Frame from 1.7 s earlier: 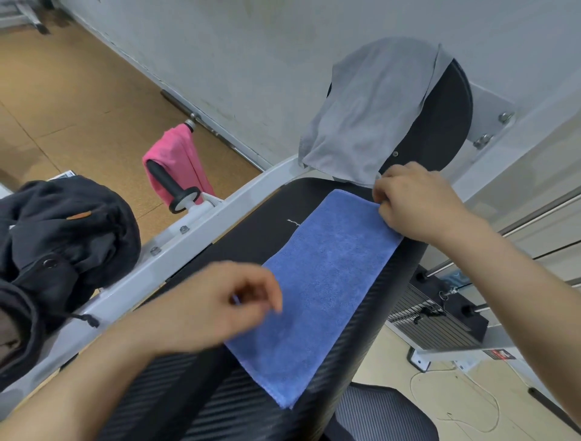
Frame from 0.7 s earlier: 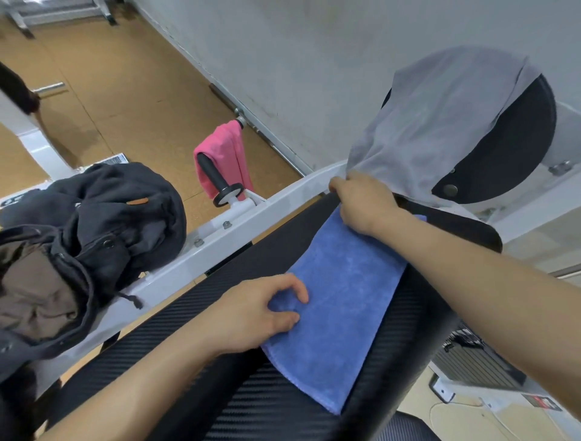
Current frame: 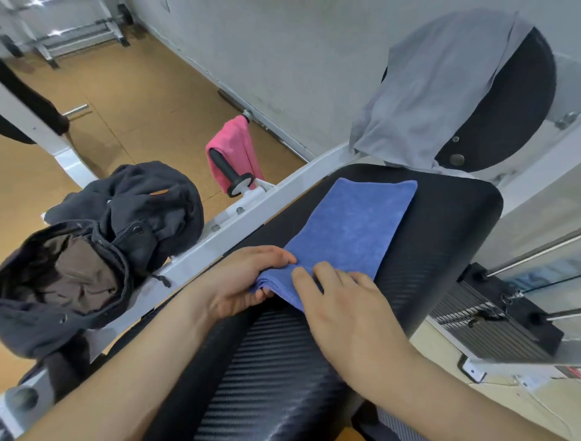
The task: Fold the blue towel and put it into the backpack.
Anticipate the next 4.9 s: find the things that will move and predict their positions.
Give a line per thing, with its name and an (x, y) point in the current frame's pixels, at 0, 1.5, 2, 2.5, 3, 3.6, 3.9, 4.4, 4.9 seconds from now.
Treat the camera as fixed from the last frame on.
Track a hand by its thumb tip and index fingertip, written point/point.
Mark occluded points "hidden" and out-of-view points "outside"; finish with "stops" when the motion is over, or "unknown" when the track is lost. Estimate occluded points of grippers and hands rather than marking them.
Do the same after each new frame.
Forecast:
blue towel: (345, 235) (308, 270) (311, 264) (311, 261) (309, 265) (310, 256) (329, 209) (357, 225) (347, 236)
left hand: (290, 261)/(298, 265) (298, 234)/(301, 239) (297, 234)/(290, 240) (301, 230)/(290, 236) (304, 242)/(291, 245) (305, 247)/(312, 228) (303, 199)/(308, 170) (338, 280)/(355, 255) (326, 271)/(321, 266)
right hand: (329, 322)/(311, 290) (341, 230)/(351, 231) (353, 238)/(352, 226) (338, 233)/(343, 206) (347, 237)/(344, 220) (329, 259)/(352, 252) (364, 217)/(361, 203) (403, 254)/(374, 244) (385, 262)/(384, 255)

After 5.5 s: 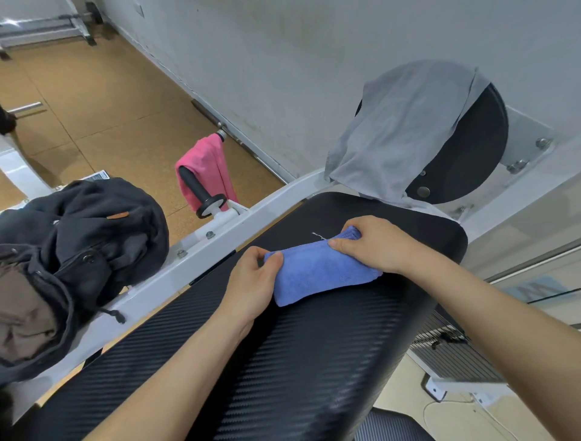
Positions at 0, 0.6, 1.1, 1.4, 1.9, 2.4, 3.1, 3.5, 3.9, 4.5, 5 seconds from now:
blue towel: (318, 270) (321, 267) (322, 262) (372, 297) outside outside hidden hidden hidden outside outside
black backpack: (73, 268) (73, 268) (73, 268) (73, 268) (73, 268) (73, 268) (73, 268) (73, 268) (73, 268) (73, 268) (52, 293)
left hand: (276, 251)/(278, 261) (282, 253)/(283, 246) (294, 277)/(300, 248) (324, 265)/(324, 271) outside outside unknown
right hand: (330, 240)/(343, 249) (331, 235)/(350, 237) (335, 290)/(328, 248) (402, 273)/(388, 288) outside outside unknown

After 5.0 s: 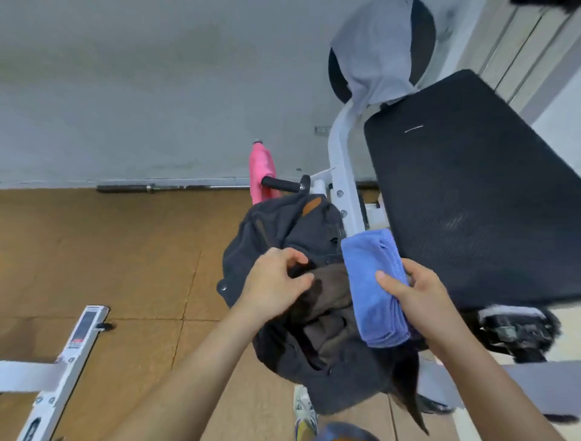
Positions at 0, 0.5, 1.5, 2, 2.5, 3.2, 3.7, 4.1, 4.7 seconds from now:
blue towel: (374, 287) (371, 226) (364, 317) (337, 253) (331, 280) (332, 279) (348, 282) (348, 282) hidden
black backpack: (309, 300) (301, 300) (307, 294) (304, 297) (307, 294) (297, 299) (297, 297) (303, 304) (318, 306)
left hand: (314, 274)/(309, 259) (328, 255)/(327, 240) (357, 219)/(342, 219) (352, 239)/(355, 231) (378, 223)/(358, 223) (346, 246)/(332, 242) (351, 257)/(340, 248) (328, 294)/(336, 266) (238, 221)/(253, 220)
right hand: (376, 270)/(374, 269) (370, 264)/(372, 256) (320, 340)/(324, 339) (346, 296)/(347, 297) (303, 315)/(308, 318) (331, 292)/(330, 284) (362, 271)/(365, 265) (352, 290)/(362, 281) (296, 206)/(291, 210)

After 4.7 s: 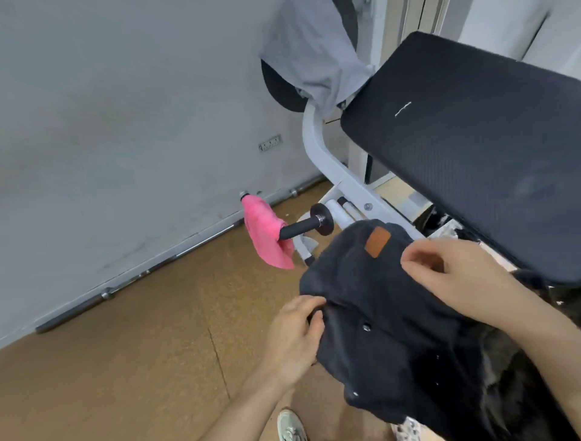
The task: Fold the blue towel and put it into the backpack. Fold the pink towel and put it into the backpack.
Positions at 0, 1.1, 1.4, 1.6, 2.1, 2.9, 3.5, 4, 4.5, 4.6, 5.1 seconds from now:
pink towel: (266, 232) (250, 221) (233, 155) (233, 135) (270, 124) (397, 180) (450, 128) (450, 134) (449, 160) (454, 162) (474, 163)
left hand: (317, 312)/(328, 298) (248, 200)/(240, 205) (221, 129)/(234, 130) (226, 112)/(242, 110) (260, 64)/(262, 76) (356, 111)/(352, 119) (421, 53)/(419, 52) (478, 73)/(496, 71) outside outside outside
right hand: (406, 265)/(405, 274) (245, 199)/(243, 188) (244, 116)/(243, 138) (244, 110)/(244, 116) (264, 142)/(264, 139) (517, 163)/(514, 172) outside outside (517, 189)/(528, 201) (522, 191)/(526, 195) (569, 227)/(576, 226)

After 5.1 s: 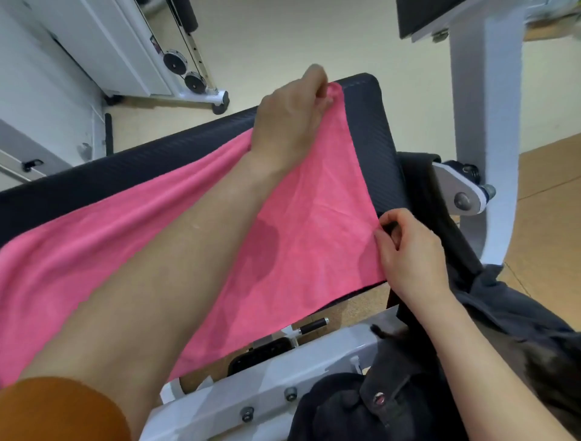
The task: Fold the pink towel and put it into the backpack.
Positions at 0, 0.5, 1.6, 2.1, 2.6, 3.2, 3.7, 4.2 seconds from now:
pink towel: (250, 255) (270, 253) (212, 274) (177, 255) (182, 256) (188, 271) (204, 251) (195, 245)
left hand: (326, 94)/(315, 95) (371, 95)/(363, 94) (1, 273)/outside outside outside (44, 379)/(24, 345) (201, 205)/(212, 194) (291, 184)/(289, 147)
right hand: (377, 230)/(378, 225) (399, 231)/(406, 238) (146, 202)/(152, 198) (108, 153)/(113, 149) (111, 172)/(105, 158) (124, 226)/(96, 193) (329, 113)/(319, 101) (331, 117)/(331, 114)

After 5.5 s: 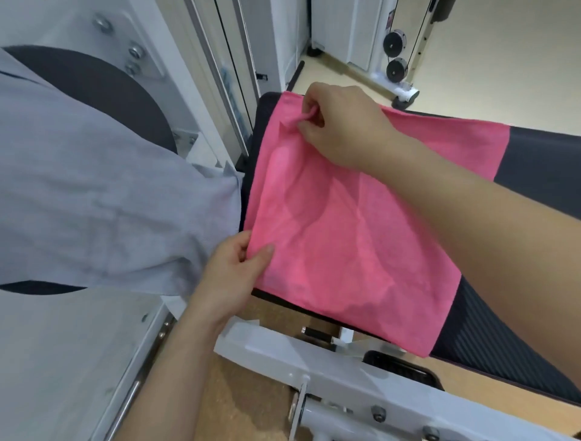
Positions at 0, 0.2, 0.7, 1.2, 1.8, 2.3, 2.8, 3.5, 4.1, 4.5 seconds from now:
pink towel: (363, 227) (363, 223) (364, 225) (366, 223) (359, 219) (355, 220) (353, 207) (359, 206) (358, 209) (384, 255)
left hand: (274, 243)/(282, 244) (241, 239)/(248, 231) (233, 241)/(240, 248) (232, 245)/(237, 249) (273, 220)/(281, 206) (303, 96)/(305, 88) (293, 76)/(288, 83) (271, 246)/(271, 220) (244, 293)/(258, 264) (351, 401)/(367, 394)
right hand: (303, 116)/(306, 113) (288, 98)/(299, 107) (299, 103)/(294, 102) (294, 92)/(296, 89) (438, 124)/(438, 112) (473, 127)/(483, 136) (486, 112)/(487, 110) (438, 273)/(448, 270) (438, 316)/(441, 314) (545, 267)/(544, 254)

